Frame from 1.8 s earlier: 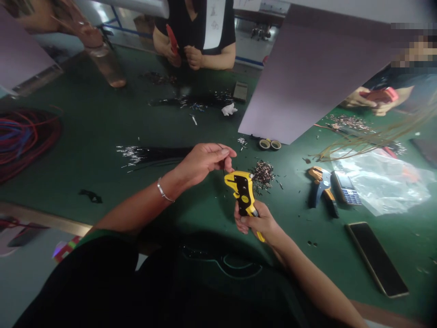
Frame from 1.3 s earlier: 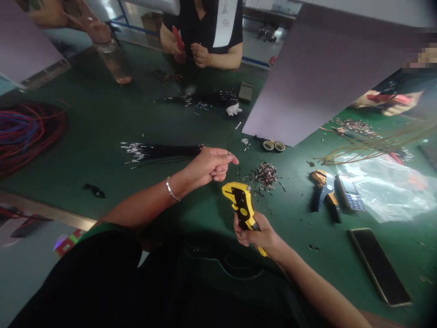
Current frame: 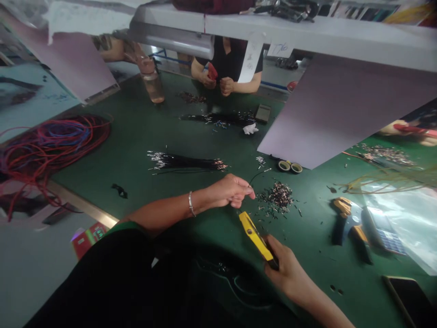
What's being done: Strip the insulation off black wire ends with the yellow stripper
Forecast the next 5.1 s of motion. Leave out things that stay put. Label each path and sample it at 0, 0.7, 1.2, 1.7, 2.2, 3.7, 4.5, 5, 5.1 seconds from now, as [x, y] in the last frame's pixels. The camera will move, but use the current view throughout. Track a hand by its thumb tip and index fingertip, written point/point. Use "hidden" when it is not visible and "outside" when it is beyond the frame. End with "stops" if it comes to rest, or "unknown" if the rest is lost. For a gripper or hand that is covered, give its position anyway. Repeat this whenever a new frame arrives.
yellow and black wire stripper: [258, 241] [248, 233] [255, 237] [267, 233] [272, 230] [270, 233] [275, 234] [278, 235] [279, 235]
single thin black wire: [249, 183] [250, 181] [253, 185] [249, 182] [250, 183] [239, 166] [234, 173] [247, 196] [245, 194]
left hand: [254, 191]/[252, 198] [254, 189]/[252, 194] [257, 193]/[254, 199] [253, 188]/[251, 195] [254, 188]/[251, 195] [244, 170]/[247, 175] [246, 177]/[243, 184] [251, 205]/[263, 205] [253, 206]/[259, 208]
right hand: [267, 264]/[264, 256] [260, 259]/[260, 251] [271, 265]/[269, 255] [269, 264]/[263, 250] [271, 261]/[264, 244] [262, 260]/[260, 245] [264, 258]/[264, 246] stops

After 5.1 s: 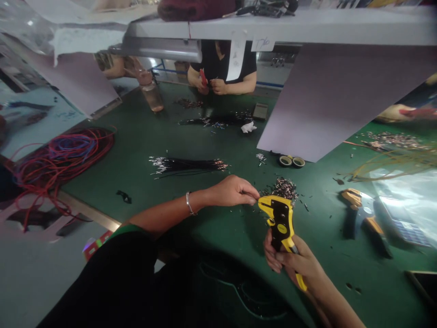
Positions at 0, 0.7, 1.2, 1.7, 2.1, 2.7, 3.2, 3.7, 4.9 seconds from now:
yellow and black wire stripper: [283, 231] [280, 235] [283, 230] [282, 228] [282, 231] [282, 237] [280, 238] [276, 238] [282, 237]
left hand: [254, 203]/[261, 204] [250, 189]/[251, 196] [247, 183]/[245, 189] [252, 190]/[253, 194] [254, 198]/[256, 201] [254, 203]/[257, 208] [254, 203]/[255, 210] [255, 202]/[253, 209] [252, 196]/[249, 206]
right hand: [273, 255]/[271, 246] [277, 257]/[264, 241] [274, 246]/[264, 224] [273, 246]/[265, 229] [276, 251]/[264, 232] [270, 254]/[265, 247] [267, 252]/[266, 248] [263, 248]/[261, 244] [270, 249]/[266, 243]

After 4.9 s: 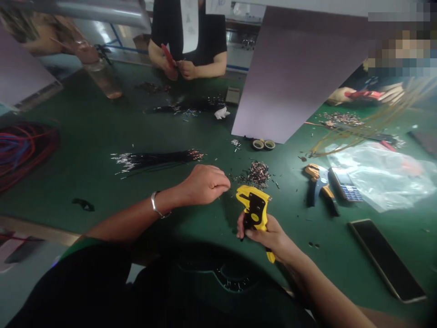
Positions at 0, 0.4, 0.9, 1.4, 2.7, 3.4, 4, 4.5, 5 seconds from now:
yellow and black wire stripper: [255, 218] [254, 220] [256, 222] [255, 220] [260, 210] [257, 214] [261, 213] stops
right hand: [245, 231]/[242, 226] [243, 235]/[241, 229] [243, 235]/[243, 231] [241, 229]/[245, 228] [248, 226]/[247, 216] [246, 231]/[241, 221] [250, 231]/[246, 223] stops

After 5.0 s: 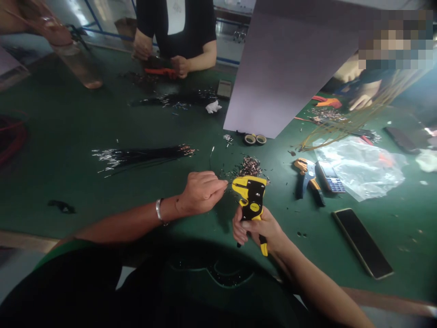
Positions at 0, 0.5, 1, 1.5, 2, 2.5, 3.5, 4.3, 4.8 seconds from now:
yellow and black wire stripper: [254, 209] [253, 210] [256, 202] [257, 202] [259, 199] [255, 204] [267, 207] [258, 192] [266, 206]
single thin black wire: [214, 178] [216, 174] [219, 178] [220, 179] [220, 180] [219, 174] stops
left hand: [227, 184]/[225, 190] [225, 182]/[223, 186] [223, 183]/[223, 188] [226, 181]/[224, 185] [227, 182]/[223, 188] [223, 174]/[220, 180] [223, 177]/[220, 181] [223, 177]/[219, 184] [221, 176]/[219, 180]
right hand: [244, 226]/[242, 221] [241, 225]/[242, 221] [247, 221]/[245, 214] [248, 224]/[247, 217] [249, 218]/[247, 211] [244, 223]/[245, 217] [255, 226]/[250, 219] [250, 213]/[249, 206] [255, 223]/[252, 217]

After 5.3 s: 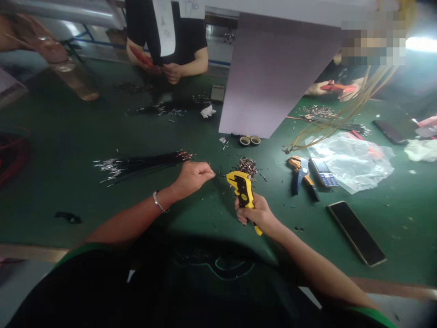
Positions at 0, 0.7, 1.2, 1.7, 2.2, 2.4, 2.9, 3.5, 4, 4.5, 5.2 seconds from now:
yellow and black wire stripper: [245, 198] [272, 189] [223, 214] [227, 216] stops
single thin black wire: [214, 174] [203, 159] [208, 168] [217, 180] [221, 186] [225, 190] [225, 193] [225, 192] [224, 192] [223, 188] [217, 175]
left hand: [214, 173]/[212, 179] [204, 160]/[202, 164] [211, 168]/[211, 173] [217, 182]/[219, 186] [219, 188]/[222, 193] [221, 195]/[221, 201] [223, 200]/[229, 200] [223, 200]/[229, 199] [222, 198]/[227, 199] [221, 192]/[222, 198] [215, 176]/[215, 180]
right hand: [238, 213]/[239, 204] [255, 203]/[255, 195] [229, 221]/[228, 210] [235, 192]/[232, 188] [241, 191]/[233, 193] [243, 188]/[237, 193] [243, 187]/[240, 194] [244, 186]/[241, 192] [244, 185]/[241, 190] [246, 184]/[244, 189] [246, 183]/[243, 185]

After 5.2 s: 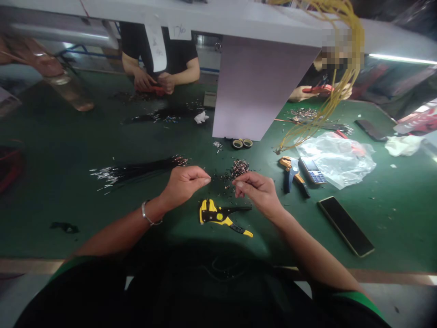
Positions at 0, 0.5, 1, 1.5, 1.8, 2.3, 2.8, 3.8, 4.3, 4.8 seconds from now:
yellow and black wire stripper: [221, 217] [221, 216] [254, 187] [244, 191] [244, 195] [241, 199] [240, 199] [240, 198] [233, 205] [248, 196]
single thin black wire: [210, 178] [206, 173] [201, 168] [203, 170] [203, 172] [204, 175] [204, 176] [204, 176] [206, 175] [215, 162]
left hand: [209, 179]/[208, 182] [205, 174]/[205, 177] [200, 168]/[199, 172] [202, 171]/[200, 174] [202, 173]/[201, 174] [204, 176]/[202, 175] [204, 176]/[201, 177] [204, 176]/[201, 177] [202, 172]/[202, 177] [184, 150]/[189, 152]
right hand: [237, 183]/[235, 186] [229, 225]/[224, 210] [258, 205]/[245, 187] [242, 208]/[235, 190] [239, 213]/[234, 194] [240, 222]/[227, 200] [237, 223]/[225, 201] [231, 215]/[229, 208] [224, 219]/[229, 217] [236, 212]/[237, 208]

